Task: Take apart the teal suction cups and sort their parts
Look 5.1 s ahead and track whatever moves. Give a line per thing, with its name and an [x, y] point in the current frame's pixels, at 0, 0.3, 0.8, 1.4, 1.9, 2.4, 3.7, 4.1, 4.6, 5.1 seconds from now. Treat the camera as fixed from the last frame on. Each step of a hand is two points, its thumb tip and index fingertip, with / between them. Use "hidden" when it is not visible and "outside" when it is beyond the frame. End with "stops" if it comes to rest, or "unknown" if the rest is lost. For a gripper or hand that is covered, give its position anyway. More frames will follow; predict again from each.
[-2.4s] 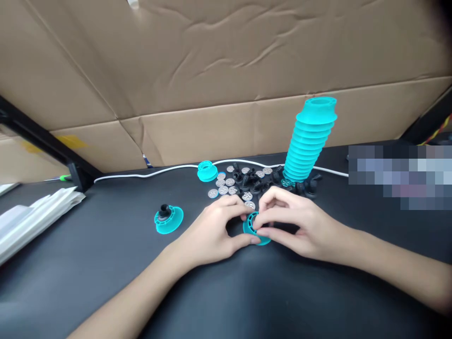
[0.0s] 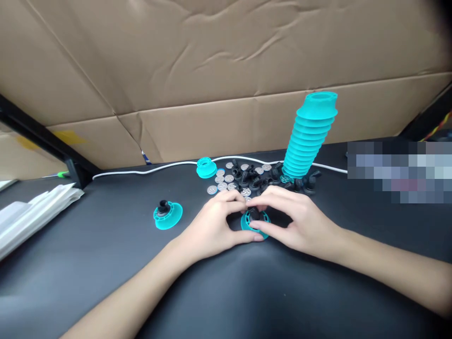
right hand: [256, 223]/[245, 208] [261, 221]/[242, 209] [264, 224]/[250, 223] [262, 217]/[250, 207] [255, 218]/[249, 208] [253, 222]/[248, 206] [260, 224]/[250, 202] [257, 221]/[244, 209] [264, 225]/[249, 227] [264, 219]/[251, 206]

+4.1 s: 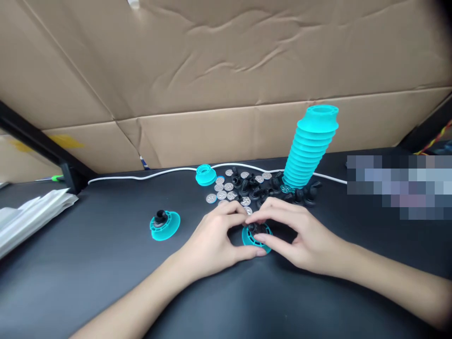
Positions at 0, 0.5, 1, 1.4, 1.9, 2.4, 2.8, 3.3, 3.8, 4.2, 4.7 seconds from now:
right hand: [259, 236]/[245, 224] [266, 241]/[251, 244] [266, 235]/[253, 222] [260, 234]/[251, 218] [263, 243]/[245, 220] [260, 245]/[249, 226] [259, 246]/[244, 229] [263, 243]/[245, 231] [261, 243]/[246, 230] [262, 240]/[250, 228] [262, 239]/[246, 217]

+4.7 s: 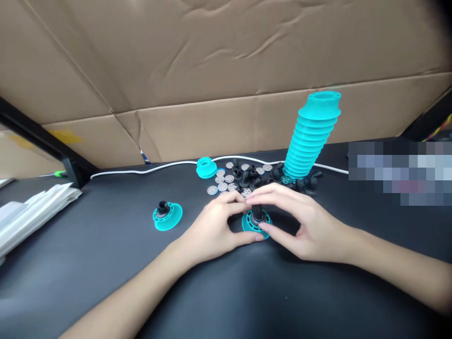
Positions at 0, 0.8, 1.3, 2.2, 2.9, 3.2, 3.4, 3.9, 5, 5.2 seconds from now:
teal suction cup: [256, 224] [256, 223] [253, 223] [243, 226] [243, 225] [249, 221] [248, 218] [256, 223] [258, 209] [251, 205]
black threaded fitting: [257, 213] [253, 220] [264, 199] [258, 202] [257, 198] [256, 197] hidden hidden hidden hidden
metal disc with blue backing: hidden hidden [253, 220] [243, 222] [243, 222] [249, 221] [250, 222] [255, 224] stops
left hand: [265, 238]/[258, 218] [264, 239]/[262, 215] [259, 239]/[256, 219] [247, 242]/[247, 214] [248, 241]/[248, 215] [247, 235]/[254, 211] [240, 225]/[253, 205] [247, 234]/[256, 232] [251, 225]/[256, 216] [246, 218]/[252, 202]
right hand: [263, 226]/[247, 205] [261, 227]/[247, 210] [270, 208]/[267, 198] [269, 207]/[260, 206] [272, 207]/[255, 203] [269, 211]/[259, 206] [263, 222]/[255, 207] [269, 232]/[255, 230] [272, 222]/[260, 221] [273, 217]/[254, 201]

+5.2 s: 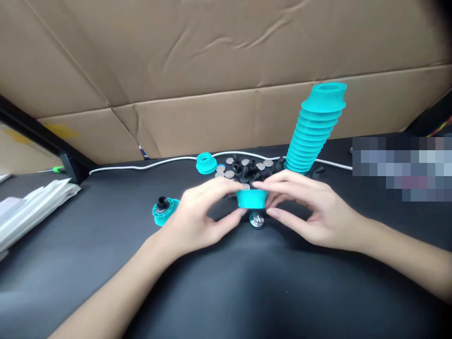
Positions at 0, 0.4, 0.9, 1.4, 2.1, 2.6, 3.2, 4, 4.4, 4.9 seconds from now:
teal suction cup: [251, 199] [223, 184] [236, 200] [198, 159] [205, 158] stops
teal suction cup: [165, 212] [165, 212] [165, 212] [165, 212] [165, 212] [167, 212] [225, 222] [251, 228] [258, 226] [259, 226]
black threaded fitting: [163, 203] [163, 203] [163, 203] [163, 203] [163, 203] [162, 202] [223, 216] [255, 222] [262, 219] [265, 218]
metal disc with blue backing: [256, 219] [254, 216] [251, 213] [249, 208] [247, 204] [247, 204] [246, 202] [238, 197] hidden hidden
left hand: [246, 212]/[253, 196] [219, 180]/[230, 172] [241, 217]/[247, 192] [208, 168]/[205, 150] [204, 162]/[209, 151] [169, 209]/[171, 205] [222, 225]/[229, 215] [250, 239]/[253, 213] [261, 238]/[260, 216] [260, 237]/[257, 211]
right hand: [274, 211]/[255, 195] [266, 233]/[252, 228] [267, 223]/[254, 226] [263, 223]/[254, 226] [267, 220]/[251, 221] [270, 217]/[253, 217] [266, 221]/[254, 218] [265, 223]/[251, 210] [260, 219]/[253, 212] [261, 219]/[259, 212]

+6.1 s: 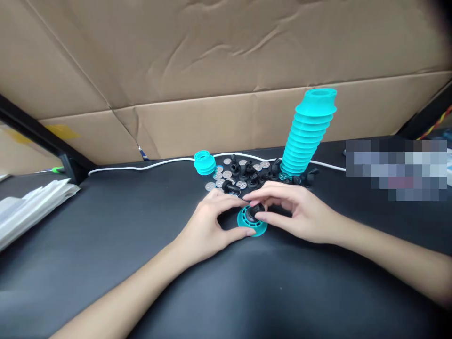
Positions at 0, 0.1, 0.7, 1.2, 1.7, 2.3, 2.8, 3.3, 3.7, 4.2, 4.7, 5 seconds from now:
right hand: [258, 218]/[247, 205] [259, 212]/[249, 199] [257, 220]/[243, 215] [265, 227]/[257, 234] [258, 211]/[255, 208] [253, 227]/[241, 211] [261, 226]/[244, 218] [258, 226]/[245, 205] [259, 225]/[243, 207] [263, 223]/[243, 210] [266, 226]/[246, 218] [256, 231]/[250, 208]

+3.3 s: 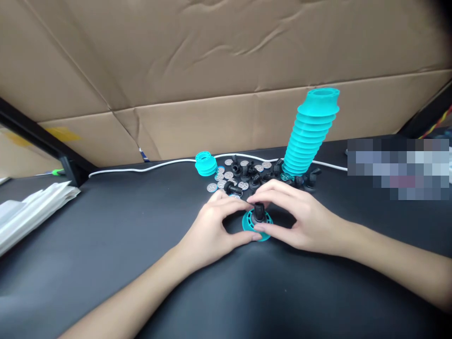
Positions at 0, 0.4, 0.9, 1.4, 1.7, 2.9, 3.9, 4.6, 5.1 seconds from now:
black threaded fitting: [259, 212] [258, 216] [260, 217] [261, 217] [261, 213] [252, 203] [255, 196] stops
left hand: [261, 236]/[257, 208] [262, 238]/[258, 212] [260, 236]/[256, 213] [260, 237]/[255, 215] [260, 236]/[257, 210] [254, 249]/[255, 221] [245, 228]/[255, 218] [251, 233]/[260, 224] [250, 229]/[264, 224]
right hand: [263, 228]/[249, 207] [263, 228]/[248, 209] [267, 225]/[247, 212] [270, 228]/[251, 221] [261, 233]/[254, 210] [268, 207]/[256, 205] [265, 224]/[261, 219] [269, 232]/[258, 230] [270, 234]/[260, 231]

